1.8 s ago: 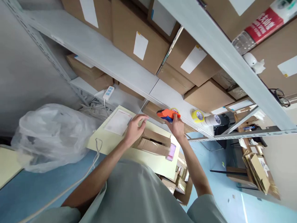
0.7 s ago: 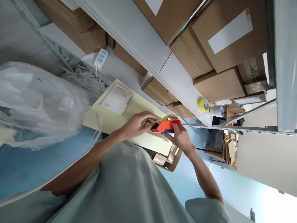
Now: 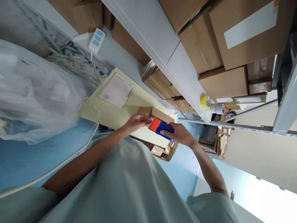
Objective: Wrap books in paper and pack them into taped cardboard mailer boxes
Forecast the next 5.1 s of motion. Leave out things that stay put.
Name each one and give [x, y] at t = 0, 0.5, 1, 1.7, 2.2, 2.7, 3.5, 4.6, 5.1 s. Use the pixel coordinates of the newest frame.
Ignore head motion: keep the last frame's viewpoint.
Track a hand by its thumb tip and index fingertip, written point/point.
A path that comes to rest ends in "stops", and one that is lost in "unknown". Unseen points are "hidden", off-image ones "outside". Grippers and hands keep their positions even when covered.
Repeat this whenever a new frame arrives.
orange and blue tape dispenser: [161, 128] [175, 123] [167, 120] [166, 120] [168, 125] [158, 124] [154, 125] [150, 124] [154, 124]
small brown cardboard mailer box: [155, 116] [155, 116] [155, 121] [154, 122] [156, 122] [153, 121] [158, 123] [155, 122] [155, 123]
left hand: [156, 122]/[150, 123] [147, 113]/[143, 115] [146, 115]/[145, 117] [154, 125]/[155, 117] [149, 123]/[151, 116] [147, 123]/[146, 110] [151, 115]/[147, 114] [148, 113]/[143, 113] [148, 115]/[145, 116]
right hand: [159, 131]/[167, 132] [168, 123]/[179, 128] [159, 121]/[172, 124] [158, 124]/[171, 125] [164, 127]/[174, 130] [161, 126]/[165, 124] [165, 127]/[166, 126] [156, 125]/[159, 125] [159, 127]/[162, 127]

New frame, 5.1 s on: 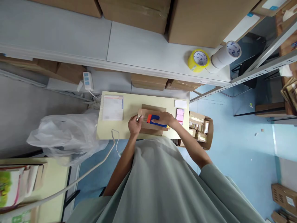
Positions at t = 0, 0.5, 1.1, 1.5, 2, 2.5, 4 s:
orange and blue tape dispenser: [156, 120] [186, 123] [182, 124] [176, 124] [171, 123] [168, 67] [157, 57]
small brown cardboard mailer box: [152, 120] [154, 120] [155, 120] [155, 120] [151, 120] [148, 126] [147, 119]
left hand: [141, 116]/[141, 117] [142, 116]/[141, 120] [142, 116]/[139, 121] [141, 116]/[140, 121] [137, 117]/[136, 120] [157, 83]/[156, 72] [137, 117]/[135, 118]
right hand: [150, 124]/[159, 121] [184, 125]/[191, 126] [178, 127]/[185, 126] [175, 125]/[179, 123] [170, 125]/[174, 125] [170, 79]/[174, 69] [163, 117]/[162, 119]

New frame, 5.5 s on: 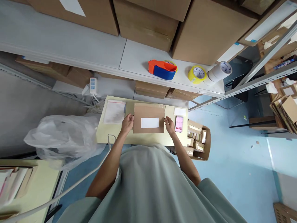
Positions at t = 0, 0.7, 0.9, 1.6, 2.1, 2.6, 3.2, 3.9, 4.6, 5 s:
white paper-wrapped book: [115, 111] [115, 111] [115, 111] [115, 111] [116, 112] [114, 111] [121, 106] [140, 93] [158, 119] [156, 123]
left hand: [133, 116]/[133, 114] [142, 125]/[131, 120] [137, 123]/[129, 118] [129, 123]/[126, 118] [115, 111]/[102, 110] [118, 111]/[102, 111] unknown
right hand: [165, 117]/[165, 116] [166, 124]/[165, 128] [170, 123]/[168, 129] [167, 123]/[168, 123] [172, 124]/[175, 122] [171, 131]/[176, 129] [171, 127]/[174, 126] [171, 123]/[170, 121] stops

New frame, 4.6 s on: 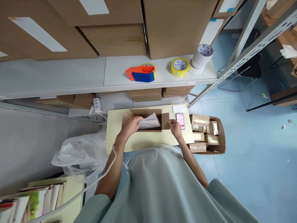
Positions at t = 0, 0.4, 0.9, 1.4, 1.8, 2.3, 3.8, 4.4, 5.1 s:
orange and blue tape dispenser: [141, 74] [141, 74] [141, 74] [141, 74] [141, 74] [141, 74] [141, 74] [141, 74] [140, 83]
small brown cardboard mailer box: [146, 121] [145, 122] [145, 123] [146, 123] [145, 121] [145, 124] [149, 129] stops
white paper-wrapped book: [148, 122] [150, 126] [138, 124] [138, 124] [138, 124] hidden hidden hidden hidden
left hand: [140, 123]/[144, 121] [144, 127]/[149, 125] [133, 129]/[121, 120] [141, 134]/[132, 122] [136, 125]/[127, 113] [133, 128]/[134, 124] [139, 129]/[138, 129] [132, 118]/[133, 116] [108, 114]/[111, 109]
right hand: [169, 122]/[168, 121] [168, 121]/[167, 120] [163, 124]/[164, 123] [150, 137]/[151, 128] [158, 124]/[160, 118] [158, 126]/[157, 120] [160, 126]/[163, 126] [153, 108]/[155, 104] [139, 89]/[144, 82]

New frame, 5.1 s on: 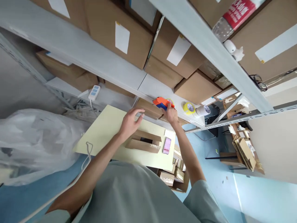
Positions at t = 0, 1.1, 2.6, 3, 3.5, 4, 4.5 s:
orange and blue tape dispenser: [163, 104] [146, 137] [150, 147] [159, 143] [145, 138] [142, 138] [139, 138]
left hand: [143, 115]/[145, 112] [129, 141]/[129, 137] [140, 141]/[139, 144] [129, 138]/[127, 142] [131, 135]/[129, 138] [134, 136]/[132, 138] [137, 145]/[139, 137]
right hand: [161, 108]/[166, 105] [142, 145]/[147, 138] [147, 148]/[155, 147] [155, 144]/[164, 145] [143, 137]/[153, 140] [138, 136]/[149, 139] [134, 137]/[146, 141]

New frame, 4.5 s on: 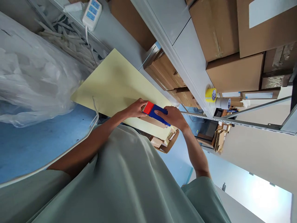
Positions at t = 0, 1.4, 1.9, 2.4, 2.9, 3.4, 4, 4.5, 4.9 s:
orange and blue tape dispenser: [156, 113] [160, 118] [159, 118] [180, 128] [171, 125] [169, 124] [164, 126] [169, 116] [170, 117]
small brown cardboard mailer box: [149, 114] [157, 116] [160, 117] [160, 117] [160, 117] [160, 117] [160, 117] [166, 119] [162, 117]
left hand: [146, 116]/[150, 108] [143, 113]/[141, 103] [148, 107]/[140, 105] [147, 106]/[139, 104] [146, 106]/[140, 104] [147, 106]/[140, 105] [147, 106]/[139, 105] [147, 107]/[140, 104] [150, 112]/[141, 106]
right hand: [153, 110]/[163, 118] [160, 118]/[162, 116] [159, 117]/[160, 117] [180, 128]/[181, 130] [171, 125]/[172, 124] [168, 125]/[168, 125] [164, 126]/[164, 127] [168, 118]/[167, 119] [163, 118]/[167, 120]

